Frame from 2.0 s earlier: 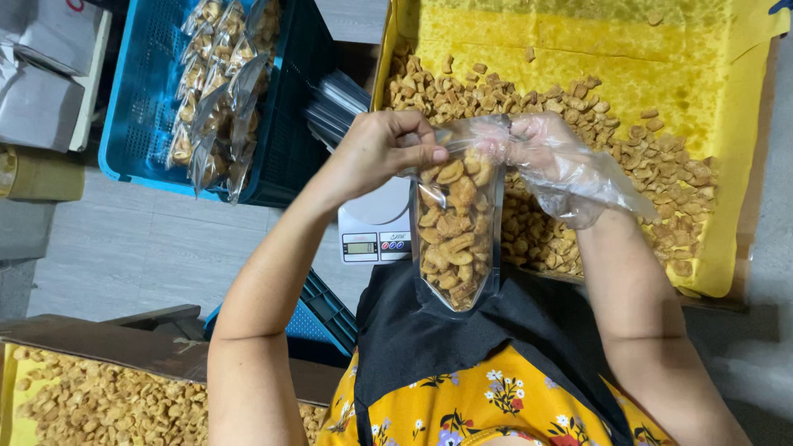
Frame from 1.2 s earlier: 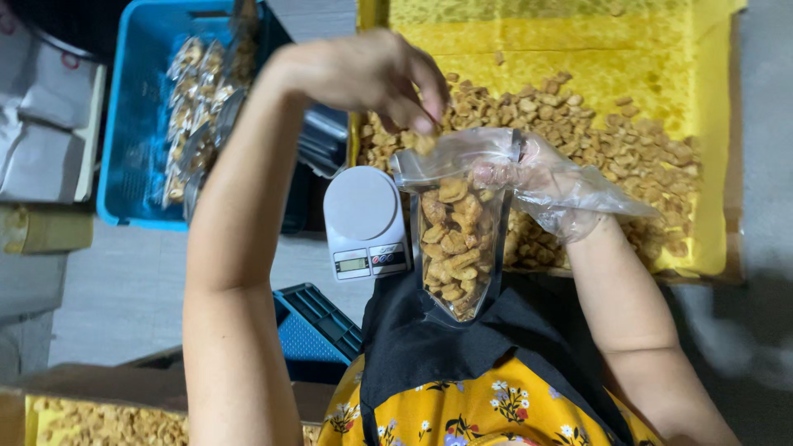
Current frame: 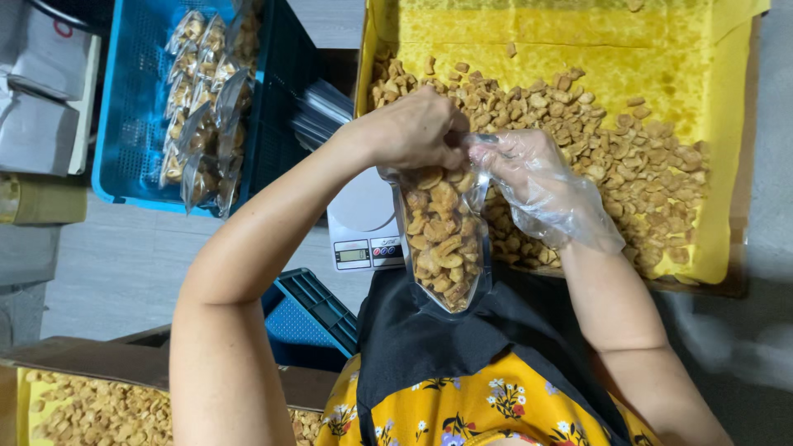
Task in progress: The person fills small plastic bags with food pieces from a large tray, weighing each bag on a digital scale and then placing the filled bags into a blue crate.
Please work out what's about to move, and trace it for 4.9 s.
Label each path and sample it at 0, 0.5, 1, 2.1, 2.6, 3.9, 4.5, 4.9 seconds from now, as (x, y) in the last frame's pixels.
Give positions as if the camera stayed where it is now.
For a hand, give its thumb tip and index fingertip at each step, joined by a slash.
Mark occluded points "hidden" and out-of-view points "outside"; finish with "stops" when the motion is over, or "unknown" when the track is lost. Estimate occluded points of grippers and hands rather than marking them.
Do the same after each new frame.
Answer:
clear and silver plastic pouch: (442, 225) (397, 225) (140, 74) (202, 82) stops
clear and silver plastic pouch: hidden hidden hidden hidden (307, 146) (469, 120) (439, 140) (472, 130)
left hand: (462, 161)/(448, 146) (344, 174)/(319, 176) (109, 108)/(86, 48) (251, 112)/(254, 112) (299, 131)/(299, 138) (457, 169)/(460, 164) (447, 178)/(457, 134) (429, 171)/(426, 117)
right hand: (471, 154)/(472, 162) (399, 150)/(398, 157) (96, 14)/(93, 7) (291, 61)/(285, 50) (480, 152)/(474, 148) (469, 165)/(469, 167) (484, 192)/(475, 151) (464, 143)/(453, 148)

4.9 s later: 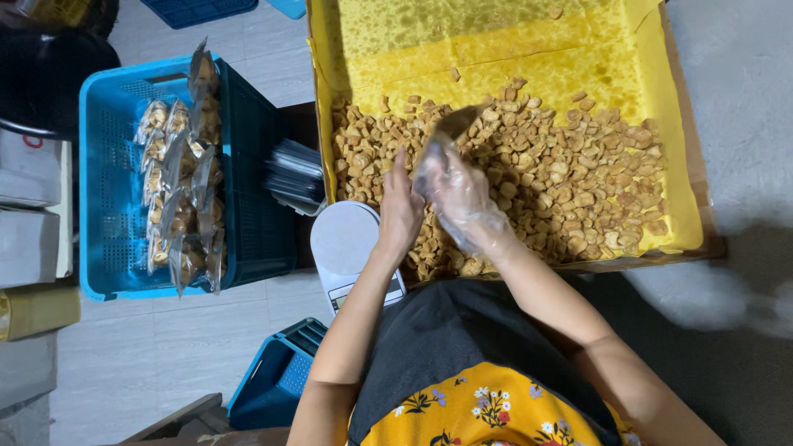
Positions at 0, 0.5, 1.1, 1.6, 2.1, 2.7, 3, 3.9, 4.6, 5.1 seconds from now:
clear and silver plastic pouch: (444, 146) (440, 173) (439, 173) (456, 164) (429, 148) (363, 188) (380, 188) (443, 169) (463, 149) (432, 181)
handful of golden snack pieces: hidden hidden hidden hidden hidden hidden hidden (497, 146) (462, 119) hidden
left hand: (413, 193)/(397, 144) (377, 176)/(374, 174) (387, 160)/(391, 162) (384, 169)/(389, 170) (418, 195)/(420, 180) (333, 219)/(338, 171) (361, 211)/(368, 163) (433, 189)/(431, 148) (466, 167)/(455, 129) (428, 202)/(424, 158)
right hand: (439, 160)/(430, 166) (495, 175)/(490, 171) (483, 188)/(490, 207) (508, 166)/(502, 181) (463, 187)/(419, 169) (420, 249)/(397, 223) (452, 195)/(437, 158) (501, 125)/(495, 111) (474, 94)/(458, 83) (482, 121)/(519, 98)

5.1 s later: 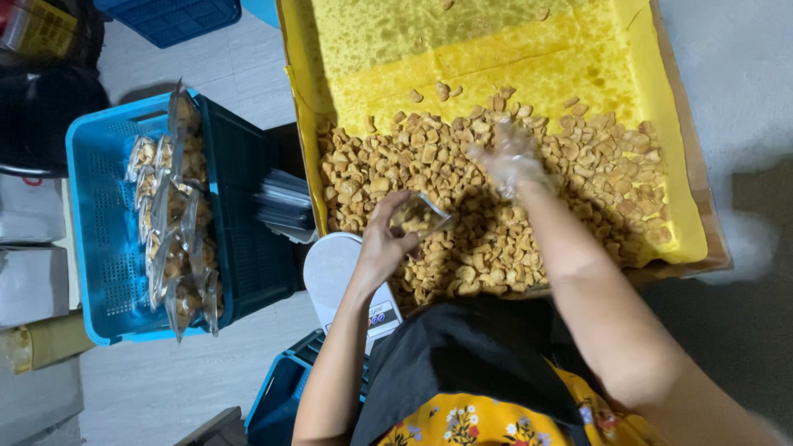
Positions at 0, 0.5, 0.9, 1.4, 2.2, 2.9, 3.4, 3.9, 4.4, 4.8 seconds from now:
clear and silver plastic pouch: (419, 217) (407, 217) (416, 217) (456, 204) (429, 205) (411, 211) (427, 206) (427, 199) (430, 198) (421, 215)
handful of golden snack pieces: hidden hidden (479, 210) (469, 181) hidden hidden hidden hidden hidden hidden
handful of golden snack pieces: hidden hidden hidden hidden hidden hidden (492, 203) (443, 191) (433, 198) hidden
left hand: (415, 240)/(409, 193) (399, 241)/(392, 193) (407, 235)/(406, 184) (463, 219)/(440, 169) (418, 226)/(416, 183) (401, 234)/(396, 188) (421, 228)/(416, 179) (430, 222)/(418, 173) (433, 218)/(433, 182) (430, 215)/(424, 183)
right hand: (467, 147)/(505, 118) (466, 209)/(469, 171) (471, 199)/(459, 191) (495, 133)/(476, 120) (445, 253)/(462, 225) (484, 245)/(465, 211) (480, 188)/(475, 175) (440, 171)/(441, 144) (422, 219)/(411, 189) (431, 231)/(439, 234)

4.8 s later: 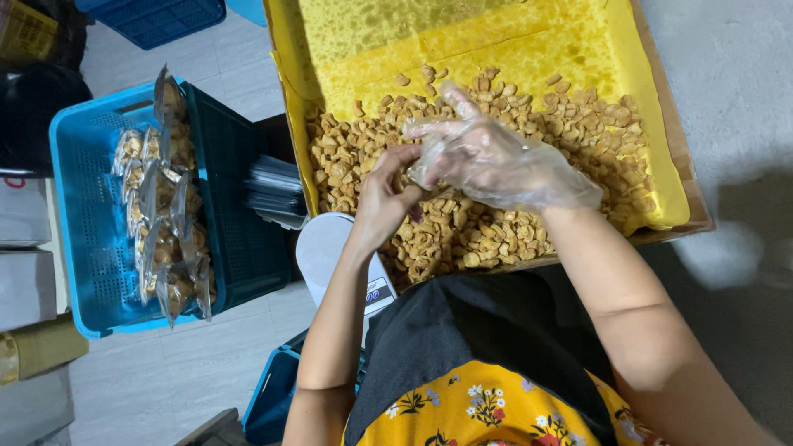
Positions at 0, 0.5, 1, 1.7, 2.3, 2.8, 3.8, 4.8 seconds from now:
clear and silver plastic pouch: (419, 176) (393, 199) (304, 251) (311, 270) (311, 270) (311, 270) (311, 270) (405, 250)
left hand: (428, 177)/(420, 145) (383, 215)/(382, 178) (293, 271)/(279, 235) (314, 252)/(292, 206) (296, 288)/(249, 234) (203, 313)/(197, 302) (312, 297)/(268, 256) (377, 199)/(364, 211)
right hand: (432, 176)/(438, 188) (481, 142)/(472, 161) (442, 171)/(434, 161) (443, 177)/(439, 172) (469, 175)/(469, 186) (428, 222)/(426, 222) (331, 212)/(317, 193) (430, 182)/(424, 178)

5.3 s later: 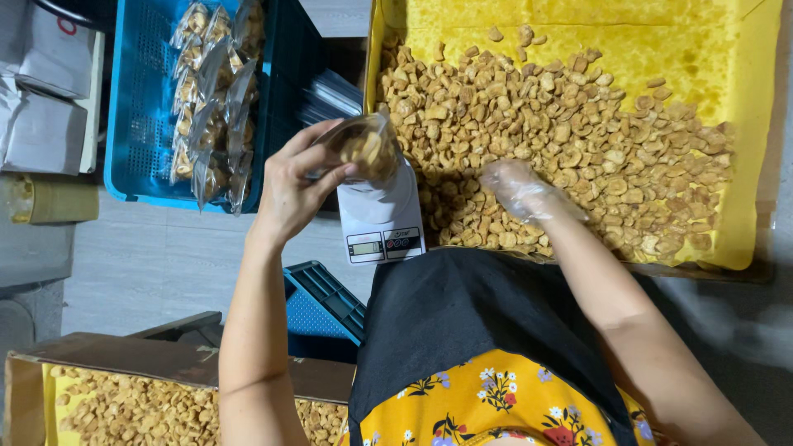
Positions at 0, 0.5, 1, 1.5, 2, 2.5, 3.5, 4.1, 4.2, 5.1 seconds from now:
clear and silver plastic pouch: (368, 152) (339, 186) (316, 191) (343, 174) (391, 199) (385, 219) (194, 81) (239, 31) (243, 30) (234, 30)
left hand: (358, 171)/(350, 158) (343, 219)/(329, 190) (328, 227)/(256, 154) (329, 163)/(333, 153) (372, 147)/(362, 128) (376, 140)/(368, 143) (171, 121)/(161, 79) (228, 50)/(209, 23) (234, 49)/(214, 24) (310, 121)/(310, 131)
right hand: (486, 173)/(475, 172) (446, 166)/(445, 157) (324, 167)/(303, 146) (392, 111)/(380, 96) (399, 132)/(403, 130) (390, 140)/(401, 154) (217, 37)/(208, 36) (224, 14)/(215, 7) (231, 18)/(218, 14) (461, 144)/(459, 133)

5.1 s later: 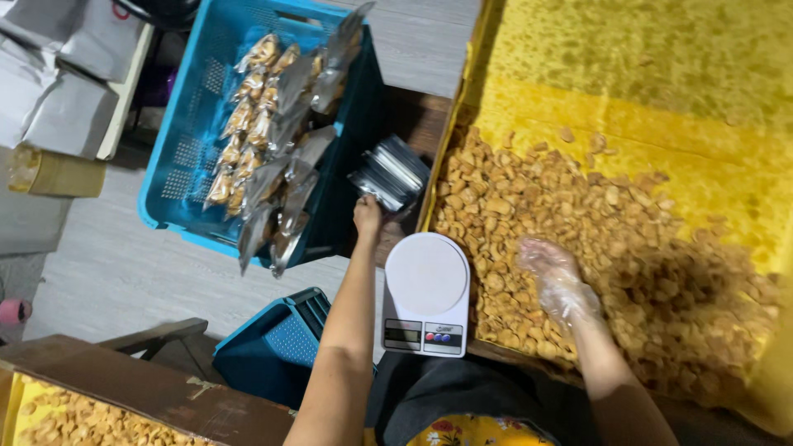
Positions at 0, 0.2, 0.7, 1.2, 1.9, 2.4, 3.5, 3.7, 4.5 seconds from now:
clear and silver plastic pouch: hidden hidden hidden (374, 209) (466, 235) (533, 216) (556, 249) (545, 260) (530, 245)
left hand: (371, 188)/(367, 193) (363, 198)/(366, 202) (361, 184)/(349, 193) (364, 204)/(368, 206) (499, 276)/(486, 276) (524, 268)/(536, 254) (508, 255)/(493, 199) (471, 224)/(467, 201) (488, 203)/(487, 204)
right hand: (525, 256)/(524, 244) (522, 274)/(517, 253) (516, 267)/(512, 249) (442, 256)/(434, 232) (514, 273)/(500, 268) (527, 259)/(529, 261) (569, 272)/(565, 254) (622, 282)/(617, 272) (574, 277)/(572, 255)

